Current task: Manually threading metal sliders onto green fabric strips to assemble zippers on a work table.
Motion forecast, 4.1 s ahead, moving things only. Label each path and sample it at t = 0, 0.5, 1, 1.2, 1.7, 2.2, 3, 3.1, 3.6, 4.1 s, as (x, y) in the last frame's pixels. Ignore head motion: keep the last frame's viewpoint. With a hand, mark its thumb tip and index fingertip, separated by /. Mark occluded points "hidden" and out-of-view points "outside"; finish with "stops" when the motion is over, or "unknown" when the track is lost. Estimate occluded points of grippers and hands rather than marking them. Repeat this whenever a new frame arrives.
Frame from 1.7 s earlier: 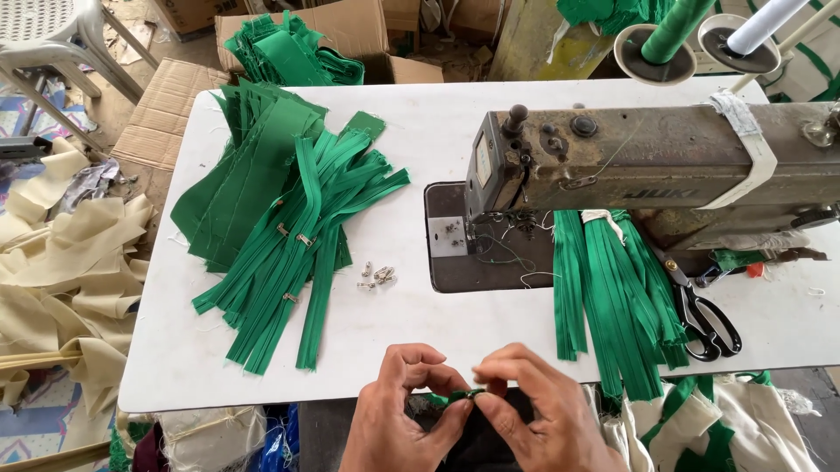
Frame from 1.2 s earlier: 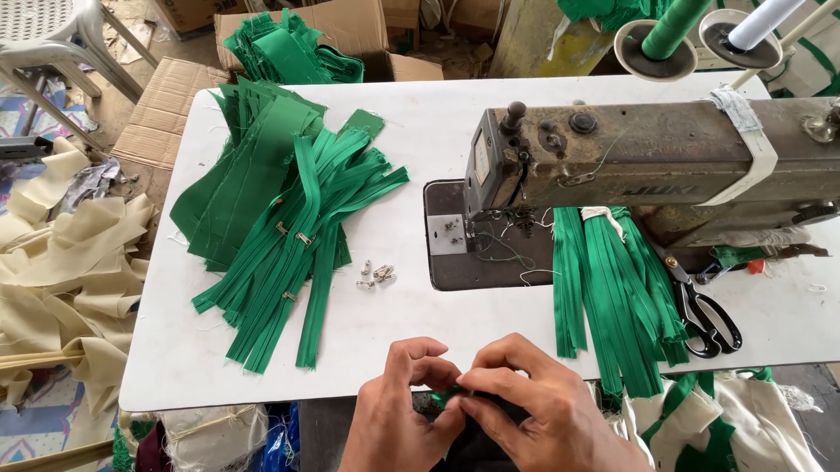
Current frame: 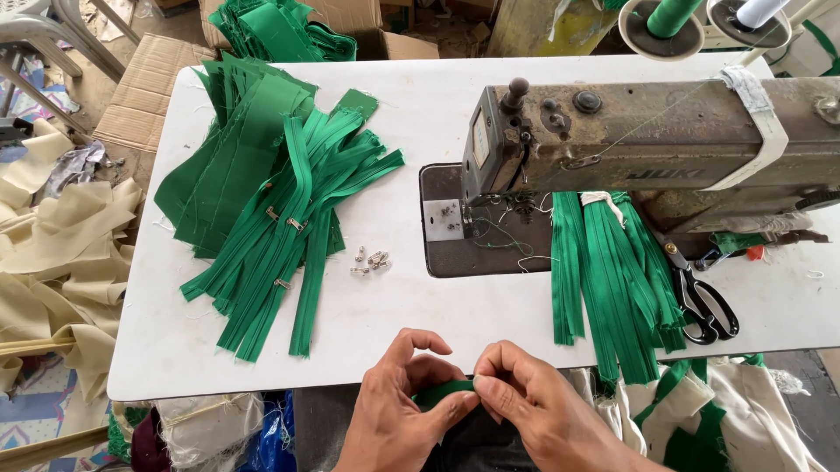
metal zipper slider: (472, 389) (472, 389) (475, 388) (475, 385) (475, 387) (479, 386) stops
left hand: (475, 396)/(450, 359) (464, 391)/(438, 356) (466, 390)/(438, 357) (469, 389)/(437, 358) (464, 388)/(432, 359) (471, 388)/(435, 358) (479, 384)/(449, 367) (485, 392)/(453, 361) (476, 389)/(446, 370) (478, 386)/(444, 368)
right hand: (478, 376)/(485, 396) (478, 387)/(466, 379) (479, 387)/(476, 381) (486, 384)/(480, 384) (483, 385)/(478, 361) (483, 383)/(480, 370) (500, 381)/(492, 370) (500, 382)/(493, 372) (501, 382)/(499, 372) (490, 376)/(493, 387)

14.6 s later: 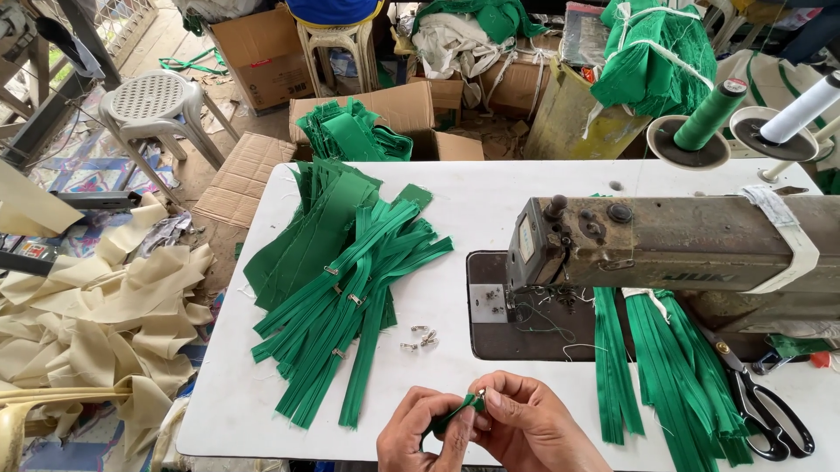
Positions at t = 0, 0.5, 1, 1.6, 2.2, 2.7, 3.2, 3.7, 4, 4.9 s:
green zipper strip: (450, 416) (443, 417) (439, 417) (439, 413) (446, 410) (448, 419) (439, 427) (434, 428) (416, 441) outside
metal zipper slider: (480, 395) (476, 401) (479, 398) (472, 395) (469, 397) (461, 416) (455, 421) (446, 424) (442, 426) (434, 429)
left hand: (471, 405)/(471, 408) (465, 406)/(463, 406) (463, 405)/(468, 412) (460, 401)/(463, 406) (460, 406)/(460, 396) (448, 416)/(446, 421) (437, 422)/(438, 425) (431, 423)/(431, 427) (431, 425)/(427, 429) (424, 430)/(424, 432)
right hand: (487, 394)/(477, 397) (479, 389)/(478, 400) (483, 389)/(478, 397) (484, 388)/(465, 392) (474, 401)/(470, 401) (469, 413)/(465, 418) (462, 416)/(459, 419) (455, 422)/(449, 424) (450, 423)/(445, 425) (445, 429)/(441, 435)

